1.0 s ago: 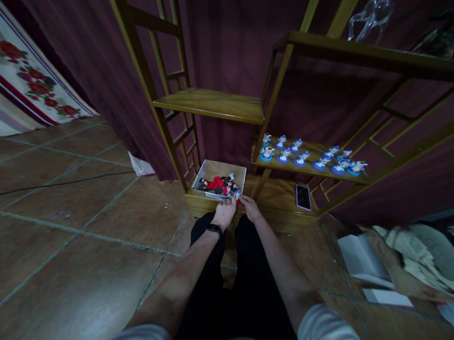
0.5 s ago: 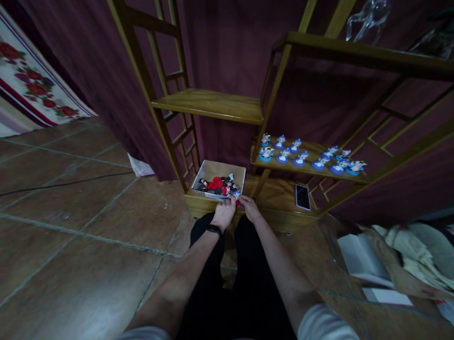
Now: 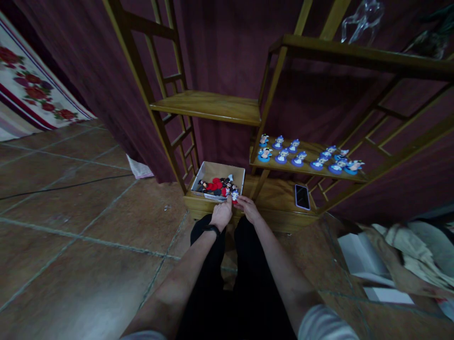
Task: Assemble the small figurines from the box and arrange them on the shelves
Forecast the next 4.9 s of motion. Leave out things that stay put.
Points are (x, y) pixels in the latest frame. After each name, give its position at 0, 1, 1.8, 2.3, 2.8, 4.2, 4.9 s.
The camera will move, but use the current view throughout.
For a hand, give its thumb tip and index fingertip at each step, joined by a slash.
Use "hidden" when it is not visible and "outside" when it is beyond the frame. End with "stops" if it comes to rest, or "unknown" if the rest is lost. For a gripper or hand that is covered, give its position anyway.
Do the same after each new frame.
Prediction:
small blue-and-white figurine with red base: (235, 197) (240, 200) (318, 160) (311, 145) (309, 147) stops
left hand: (228, 207)/(231, 200) (236, 206)/(236, 200) (236, 206)/(238, 206) (235, 205)/(237, 207) (235, 206)/(237, 207) (231, 205)/(231, 208) (214, 188)/(216, 188)
right hand: (237, 199)/(237, 198) (240, 199)/(239, 198) (322, 159)/(320, 151) (312, 147)/(313, 140) (308, 150)/(308, 146) (333, 137)/(331, 134) (239, 199)/(236, 199)

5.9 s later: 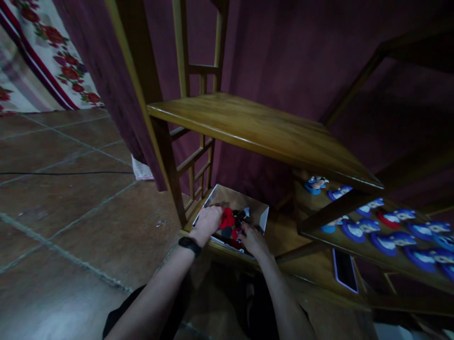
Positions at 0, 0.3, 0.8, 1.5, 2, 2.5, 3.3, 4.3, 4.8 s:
small black-haired figurine: hidden hidden hidden (220, 207) (224, 205) (231, 203) (230, 201) (233, 203) (236, 206)
black round figurine base: hidden hidden (251, 216) hidden hidden (240, 210) (242, 208) (245, 209) (245, 209)
left hand: (219, 214)/(220, 214) (213, 204)/(210, 202) (226, 205)/(227, 205) (225, 199)/(223, 197) (225, 204)/(224, 198) (236, 206)/(234, 198) (238, 206)/(237, 198) (241, 208)/(239, 200) (241, 210)/(242, 199)
right hand: (242, 233)/(241, 225) (255, 226)/(249, 222) (249, 220)/(250, 209) (250, 227)/(247, 222) (249, 232)/(247, 223) (240, 216)/(240, 206) (241, 214)/(243, 203) (243, 215)/(246, 203) (245, 215)/(248, 204)

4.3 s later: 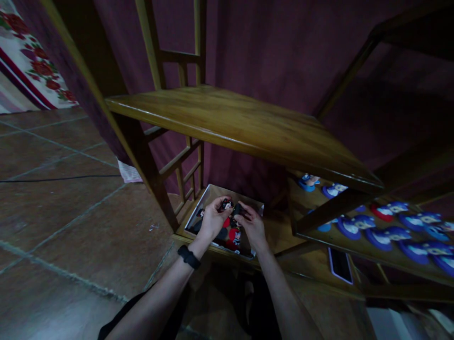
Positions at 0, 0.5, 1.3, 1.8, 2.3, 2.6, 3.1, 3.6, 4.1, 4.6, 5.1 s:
small black-haired figurine: (226, 205) (229, 207) (234, 201) (232, 206) (242, 213) (242, 214) (242, 217) (239, 215) (245, 216) (244, 216) (242, 218)
left hand: (234, 210)/(232, 201) (234, 211)/(235, 199) (225, 198)/(224, 197) (232, 212)/(231, 203) (233, 217)/(236, 211) (234, 219)/(238, 211) (234, 221)/(239, 215) (230, 217)/(236, 210) (236, 225)/(244, 211) stops
right hand: (236, 217)/(240, 203) (239, 217)/(241, 205) (239, 214)/(242, 205) (231, 217)/(235, 204) (237, 216)/(237, 210) (238, 215)/(240, 210) (237, 218)/(238, 212) (236, 217)/(237, 210) (239, 218)/(241, 212) (240, 219)/(239, 212) (236, 220)/(235, 215)

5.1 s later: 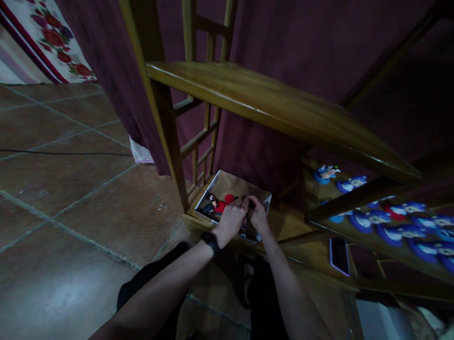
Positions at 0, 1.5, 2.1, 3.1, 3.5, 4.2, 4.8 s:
small black-haired figurine: (250, 204) (247, 198) (247, 200) (241, 204) (240, 203) (233, 199) (234, 202)
left hand: (241, 211)/(251, 199) (248, 210)/(245, 203) (247, 206)/(244, 204) (240, 211)/(239, 207) (239, 209)/(237, 207) stops

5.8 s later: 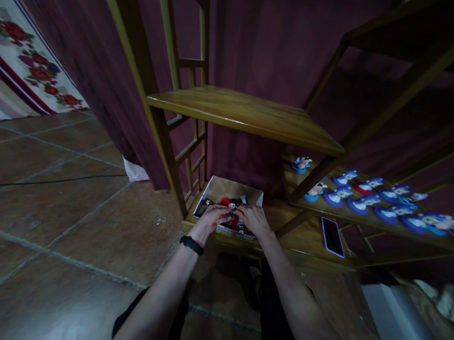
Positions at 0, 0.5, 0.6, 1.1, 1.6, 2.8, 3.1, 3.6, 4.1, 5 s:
black round figurine base: (232, 216) (232, 217) (232, 217) (232, 208) (234, 197) (233, 194) (233, 193) (234, 194) (232, 207) hidden
left hand: (233, 210)/(232, 209) (234, 210)/(231, 209) (234, 210)/(231, 209) (233, 210)/(233, 203) (234, 202)/(235, 201) (231, 200)/(232, 201) (232, 200)/(232, 201) (234, 201)/(232, 200) (233, 204)/(231, 202) (235, 208)/(233, 207)
right hand: (236, 212)/(236, 214) (236, 212)/(233, 215) (237, 212)/(233, 215) (237, 206)/(235, 206) (239, 203)/(236, 202) (241, 202)/(236, 199) (240, 202)/(236, 200) (240, 201)/(237, 199) (236, 204)/(234, 204) (235, 209)/(236, 207)

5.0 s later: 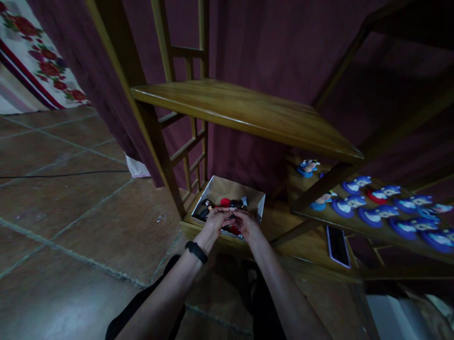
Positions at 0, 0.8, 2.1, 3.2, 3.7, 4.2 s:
left hand: (235, 212)/(233, 211) (230, 219)/(239, 200) (236, 214)/(232, 199) (239, 217)/(242, 207) (240, 219)/(242, 209) (234, 215)/(236, 201)

